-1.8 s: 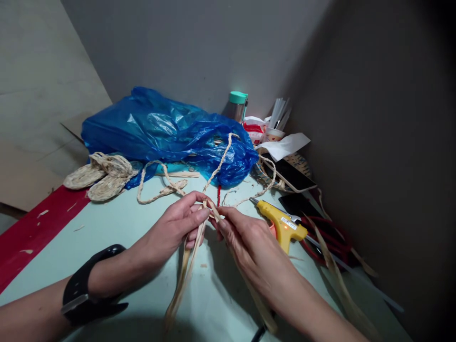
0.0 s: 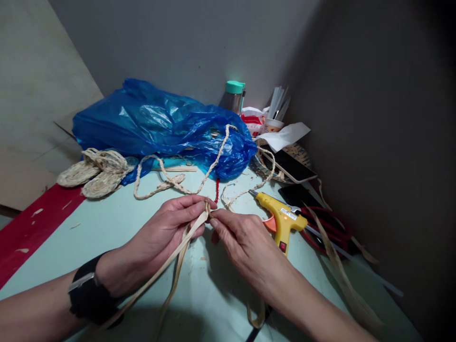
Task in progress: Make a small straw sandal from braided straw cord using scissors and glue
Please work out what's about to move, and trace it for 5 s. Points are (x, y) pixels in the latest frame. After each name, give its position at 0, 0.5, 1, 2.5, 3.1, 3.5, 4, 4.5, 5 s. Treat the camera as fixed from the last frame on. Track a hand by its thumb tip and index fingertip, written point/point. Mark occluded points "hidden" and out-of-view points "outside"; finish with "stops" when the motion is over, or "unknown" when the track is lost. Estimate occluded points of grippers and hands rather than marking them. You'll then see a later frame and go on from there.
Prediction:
bundle of straw strands: (202, 220) (204, 220) (205, 229) (203, 241) (182, 210) (190, 203) (212, 205) (211, 208) (200, 205)
red tie cord: (217, 190) (217, 190) (217, 190) (217, 190) (206, 209) (223, 188) (220, 190) (220, 182) (211, 177)
left hand: (209, 208)/(211, 205) (213, 206)/(216, 204) (218, 214)/(216, 215) (217, 226)/(217, 231) (194, 194)/(192, 205) (198, 185)/(200, 197) (224, 186)/(228, 196) (223, 194)/(223, 204) (216, 177)/(215, 194)
right hand: (215, 222)/(214, 241) (218, 223)/(220, 246) (214, 225)/(219, 249) (218, 221)/(211, 225) (211, 195)/(212, 196) (234, 203)/(227, 200) (232, 201)/(227, 205) (226, 177)/(223, 184) (224, 193)/(218, 194)

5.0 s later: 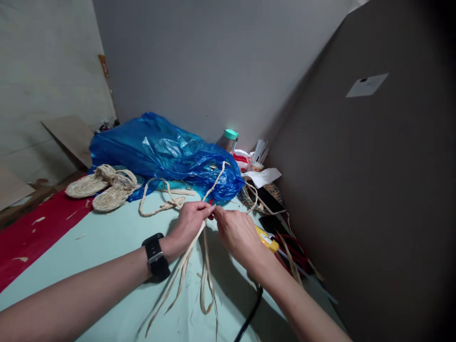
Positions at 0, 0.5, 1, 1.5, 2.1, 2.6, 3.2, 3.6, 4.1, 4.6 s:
bundle of straw strands: (203, 225) (204, 229) (209, 226) (201, 225) (205, 224) (208, 222) (204, 221) (203, 226) (212, 234) (213, 230)
red tie cord: (212, 203) (212, 208) (216, 211) (207, 198) (203, 206) (208, 207) (207, 207) (212, 209) (214, 213) (216, 216)
left hand: (218, 204)/(215, 217) (219, 211)/(219, 219) (219, 211)/(220, 222) (211, 209)/(211, 207) (210, 208)/(210, 206) unknown
right hand: (221, 217)/(215, 217) (221, 229)/(216, 225) (222, 216)/(221, 222) (202, 202)/(202, 193) (205, 204)/(202, 203) (212, 203)/(209, 202) (209, 206)/(209, 209) (214, 214)/(212, 221) (220, 223)/(218, 229) (226, 221)/(221, 223)

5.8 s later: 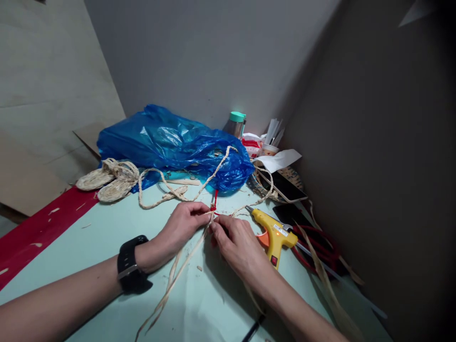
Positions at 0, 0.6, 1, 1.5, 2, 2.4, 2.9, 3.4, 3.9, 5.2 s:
left hand: (216, 216)/(214, 220) (215, 217)/(215, 220) (215, 223)/(218, 220) (210, 215)/(205, 230) (218, 249)/(218, 255) (217, 215)/(216, 218) (215, 220)/(207, 227) (212, 218)/(208, 224) (208, 222)/(206, 237) (212, 224)/(214, 222)
right hand: (214, 223)/(213, 241) (212, 216)/(215, 226) (213, 217)/(213, 226) (216, 214)/(216, 230) (214, 216)/(209, 230) (215, 216)/(209, 229) (223, 222)/(221, 234) (211, 224)/(214, 233) (213, 218)/(219, 235) (207, 221)/(206, 234)

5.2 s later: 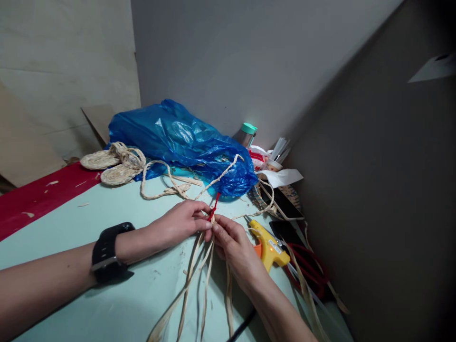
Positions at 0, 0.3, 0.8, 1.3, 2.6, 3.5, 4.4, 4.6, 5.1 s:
bundle of straw strands: (212, 231) (210, 234) (213, 233) (212, 234) (205, 244) (202, 243) (214, 226) (216, 222) (220, 218)
left hand: (212, 226)/(214, 224) (213, 224)/(212, 215) (212, 227)/(203, 237) (200, 230)/(194, 230) (210, 230)/(206, 234) (209, 234)/(207, 229) (211, 222)/(209, 229) (207, 240)/(219, 234) (201, 245)/(221, 228)
right hand: (209, 221)/(205, 235) (211, 220)/(207, 229) (211, 225)/(211, 231) (212, 224)/(211, 232) (211, 242)/(207, 249) (211, 230)/(213, 244) (220, 220)/(216, 233) (218, 218)/(212, 229) (224, 213)/(219, 226)

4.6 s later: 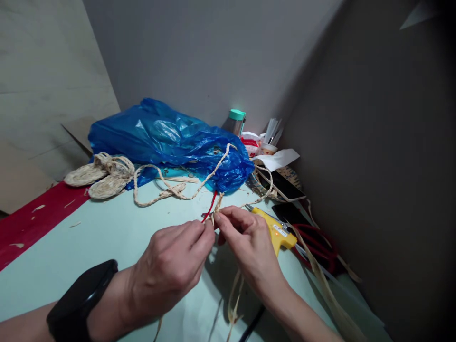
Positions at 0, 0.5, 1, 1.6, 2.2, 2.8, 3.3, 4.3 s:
bundle of straw strands: (214, 219) (217, 214) (218, 218) (214, 215) (204, 217) (201, 231) (211, 234) (196, 228)
left hand: (207, 239)/(219, 230) (203, 245)/(221, 224) (217, 220)/(222, 220) (218, 216)/(221, 218) (209, 210)/(209, 214) (211, 219)/(210, 229) (217, 227)/(214, 237) (206, 217)/(201, 227)
right hand: (216, 214)/(212, 226) (221, 207)/(218, 222) (223, 206)/(224, 223) (215, 221)/(211, 223) (211, 233)/(204, 243) (207, 217)/(207, 211) (216, 207)/(228, 225) (202, 221)/(199, 235)

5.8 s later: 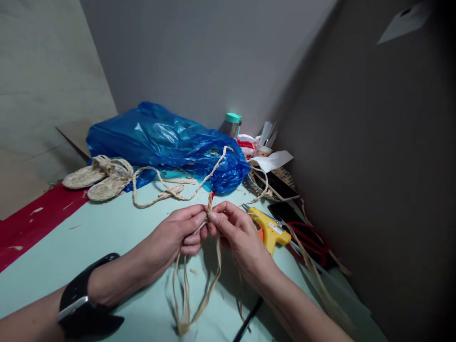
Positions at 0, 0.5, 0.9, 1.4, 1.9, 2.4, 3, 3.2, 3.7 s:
bundle of straw strands: (207, 218) (201, 226) (189, 227) (212, 225) (200, 218) (204, 218) (218, 218) (222, 214) (211, 219)
left hand: (213, 213)/(214, 222) (205, 214)/(201, 230) (205, 209)/(203, 219) (217, 224)/(216, 229) (208, 213)/(207, 215) (203, 209)/(205, 209) (209, 239)/(220, 242) (206, 216)/(211, 216) (213, 217)/(209, 231)
right hand: (207, 211)/(211, 221) (209, 221)/(209, 226) (195, 243)/(194, 250) (222, 203)/(224, 219) (200, 219)/(198, 226) (207, 213)/(206, 237) (216, 205)/(209, 211) (217, 204)/(214, 215) (210, 216)/(208, 212)

